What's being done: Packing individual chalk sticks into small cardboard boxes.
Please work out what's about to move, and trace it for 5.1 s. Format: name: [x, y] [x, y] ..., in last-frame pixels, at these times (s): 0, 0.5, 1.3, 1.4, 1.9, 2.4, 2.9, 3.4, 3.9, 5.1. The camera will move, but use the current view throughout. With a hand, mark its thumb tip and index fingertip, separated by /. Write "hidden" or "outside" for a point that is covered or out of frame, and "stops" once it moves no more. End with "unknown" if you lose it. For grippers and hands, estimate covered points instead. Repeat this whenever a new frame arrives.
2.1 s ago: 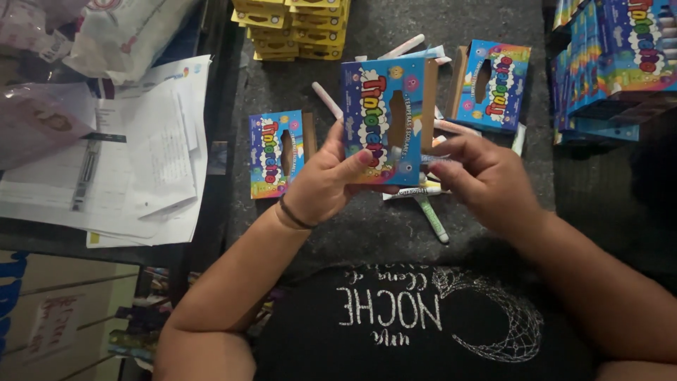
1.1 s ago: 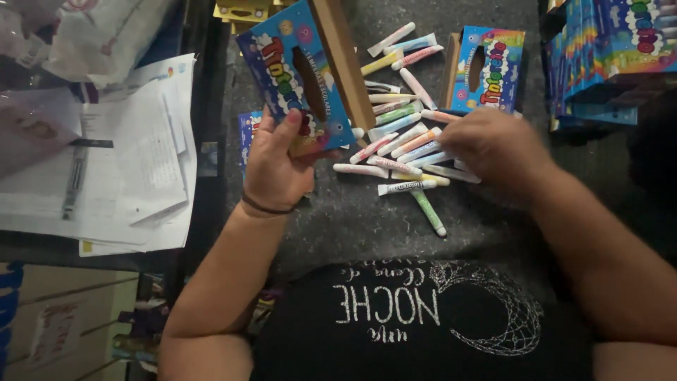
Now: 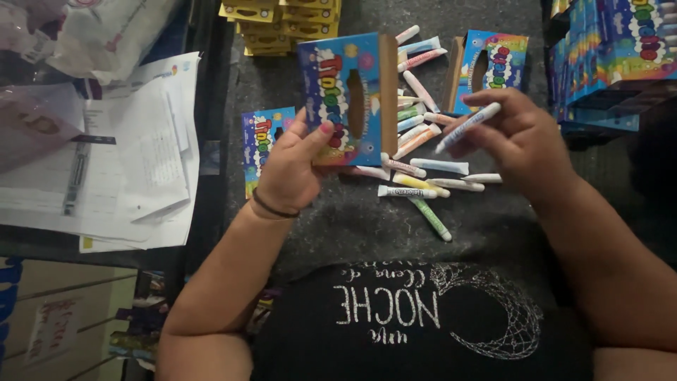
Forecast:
blue Tintoretto box: [345, 101] [371, 116] [391, 129] [393, 130] [392, 129] [393, 129] [290, 71] [318, 92] [284, 68] [318, 91]
blue Tintoretto box: [490, 74] [490, 74] [490, 74] [490, 74] [490, 74] [490, 74] [490, 74] [490, 74] [486, 76] [504, 69]
white chalk stick with dark lettering: [468, 127] [441, 133] [398, 159] [394, 160] [394, 160] [394, 161] hidden hidden hidden hidden
left hand: [325, 123]/[335, 99] [341, 134]/[354, 112] [358, 148]/[373, 122] [360, 147]/[374, 121] [369, 159]/[379, 123] [371, 157]/[378, 120] [292, 104]/[289, 85] [316, 118]/[314, 95] [284, 98]/[278, 79] [319, 109]/[303, 94]
right hand: [467, 133]/[464, 109] [453, 147]/[452, 129] [416, 170]/[421, 156] [418, 173]/[420, 162] [411, 173]/[418, 156] [413, 173]/[413, 169] [429, 176]/[425, 170] [427, 171]/[426, 161] [466, 109]/[503, 70] [374, 111]/[393, 93]

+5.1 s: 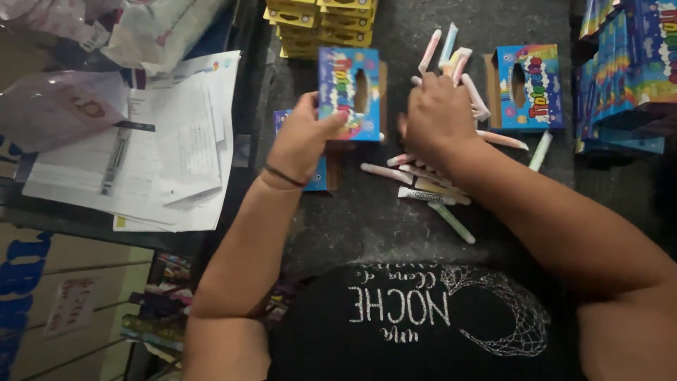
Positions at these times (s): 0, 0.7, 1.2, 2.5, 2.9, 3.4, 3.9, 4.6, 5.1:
blue Tintoretto box: [350, 94] [368, 93] [369, 86] [358, 93] stops
blue Tintoretto box: [526, 87] [526, 87] [526, 87] [512, 57] [438, 123] [410, 117] [423, 131] [431, 136] [431, 132]
light blue chalk stick: [419, 133] [419, 133] [419, 133] [504, 96] [452, 159] [462, 114] [477, 111] hidden hidden
light blue chalk stick: [449, 44] [449, 44] [449, 44] [457, 15] [459, 78] [391, 80] [404, 96] [417, 109] [495, 92]
left hand: [348, 112]/[333, 96] [363, 116]/[346, 93] [394, 128]/[386, 113] [435, 39]/[436, 48] [430, 104]/[431, 100] [384, 106]/[384, 109] [396, 132]/[394, 127] [415, 140]/[412, 134] [410, 144]/[415, 131]
right hand: [399, 117]/[419, 102] [511, 97]/[505, 94] [454, 148]/[457, 142] [506, 112]/[521, 107] [480, 151]/[464, 131] [486, 126]/[475, 90] [467, 116]/[483, 113] [461, 120]/[461, 114] [485, 116]/[480, 122]

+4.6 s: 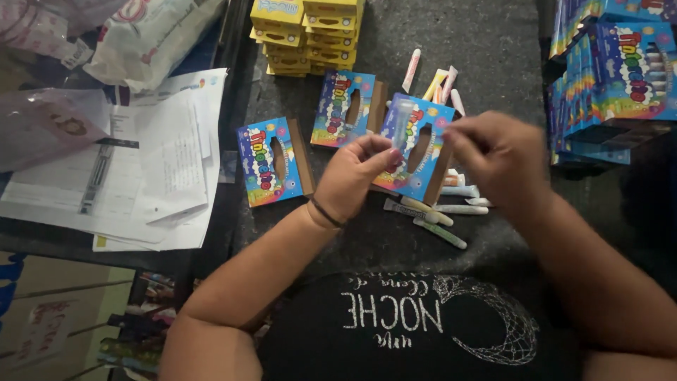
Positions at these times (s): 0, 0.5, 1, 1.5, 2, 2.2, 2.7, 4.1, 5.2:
blue Tintoretto box: [416, 148] [415, 145] [404, 139] [405, 141] [416, 145] [419, 147] [392, 125] [401, 140] [418, 158]
light blue chalk stick: [402, 125] [469, 112] [442, 141] [447, 151] [445, 124] [440, 127] [405, 107] hidden [433, 141]
light blue chalk stick: [455, 190] [455, 190] [455, 190] [455, 190] [455, 190] [455, 190] [455, 190] [472, 125] [439, 147]
left hand: [400, 153]/[398, 147] [396, 156]/[401, 143] [375, 143]/[380, 124] [373, 142]/[382, 126] [388, 153]/[396, 133] [394, 155]/[399, 133] [369, 141]/[370, 122] [374, 146]/[377, 132] [389, 162]/[390, 146]
right hand: [443, 133]/[443, 127] [465, 129]/[461, 135] [456, 154]/[451, 138] [468, 153]/[461, 138] [456, 135]/[465, 127] [447, 136]/[456, 119] [483, 121]/[485, 109] [478, 125]/[486, 124] [442, 155]/[450, 143]

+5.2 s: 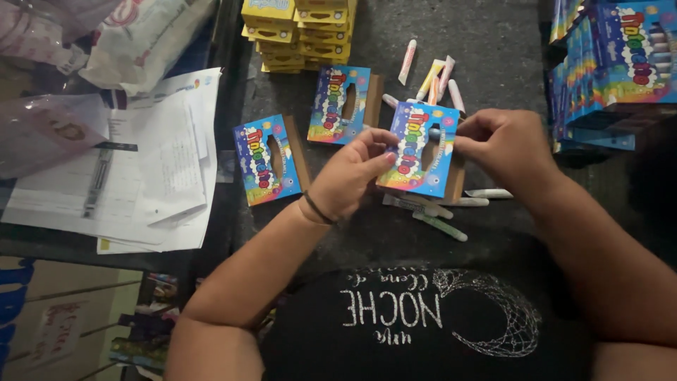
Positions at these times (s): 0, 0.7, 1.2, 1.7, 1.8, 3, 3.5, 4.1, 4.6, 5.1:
blue Tintoretto box: [420, 150] [406, 136] [345, 91] [351, 97] [354, 99] [431, 50] [427, 44] [436, 50] [435, 57] [437, 55]
light blue chalk stick: [435, 132] [420, 116] [355, 66] [361, 74] [362, 76] hidden hidden hidden hidden hidden
light blue chalk stick: [441, 138] [419, 124] [354, 76] [360, 83] [362, 84] hidden hidden hidden hidden hidden
left hand: [391, 155]/[392, 139] [377, 146]/[381, 132] [316, 104]/[315, 88] [324, 106]/[324, 93] [331, 109]/[328, 93] [400, 50]/[415, 39] [446, 67]/[421, 26] [462, 73]/[455, 38] [473, 70]/[457, 36] [443, 80]/[446, 40]
right hand: [445, 146]/[453, 133] [470, 132]/[463, 127] [413, 83]/[409, 60] [397, 112]/[401, 101] [391, 138]/[408, 117] [486, 122]/[495, 97] [484, 122]/[493, 98] [467, 132]/[469, 98] [466, 135]/[464, 102] [476, 128]/[476, 96]

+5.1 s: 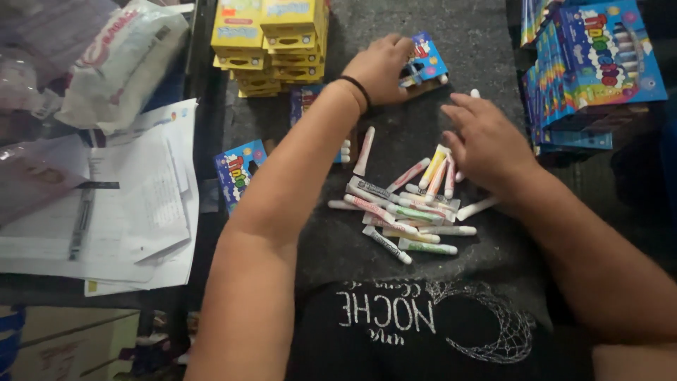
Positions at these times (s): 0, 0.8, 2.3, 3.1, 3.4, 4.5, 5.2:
filled blue Tintoretto box: [610, 55] [610, 55] [610, 55] [610, 55] [601, 47] [408, 123] [406, 135]
left hand: [413, 90]/[412, 52] [404, 89]/[412, 75] [444, 109]/[416, 54] [412, 77]/[408, 75] [419, 83]/[405, 67] [398, 162]/[404, 142] [376, 153]/[368, 140]
right hand: [446, 136]/[444, 105] [452, 92]/[446, 77] [448, 92]/[442, 87] [447, 97]/[448, 84] [560, 49]/[601, 20] [410, 182]/[428, 116] [420, 164]/[430, 121]

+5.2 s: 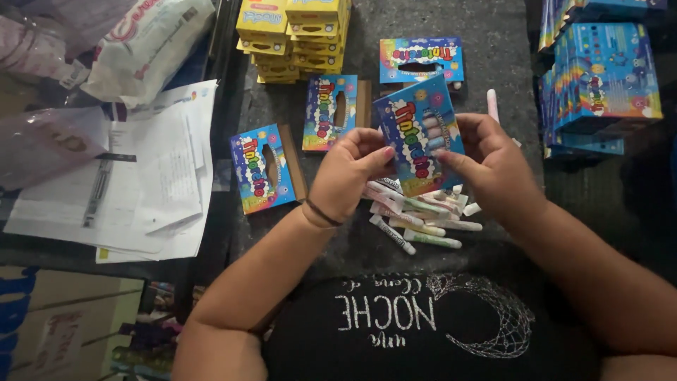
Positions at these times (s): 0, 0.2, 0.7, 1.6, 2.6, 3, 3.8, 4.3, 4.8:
filled blue Tintoretto box: [421, 134] [420, 135] [422, 137] [437, 167] [441, 161] [456, 146] [452, 171] [441, 148] [441, 144]
left hand: [391, 149]/[384, 136] [393, 150]/[387, 141] [394, 151]/[387, 145] [399, 170]/[391, 173] [414, 171]/[407, 186] [409, 163]/[420, 171] [418, 192]/[417, 189] [412, 181]/[418, 163] [415, 180]/[417, 165]
right hand: [435, 160]/[448, 120] [435, 159]/[449, 120] [436, 166]/[447, 125] [461, 249]/[486, 93] [444, 231]/[480, 101] [456, 225]/[501, 93] [462, 248]/[484, 109] [471, 204]/[461, 103] [471, 183]/[461, 105]

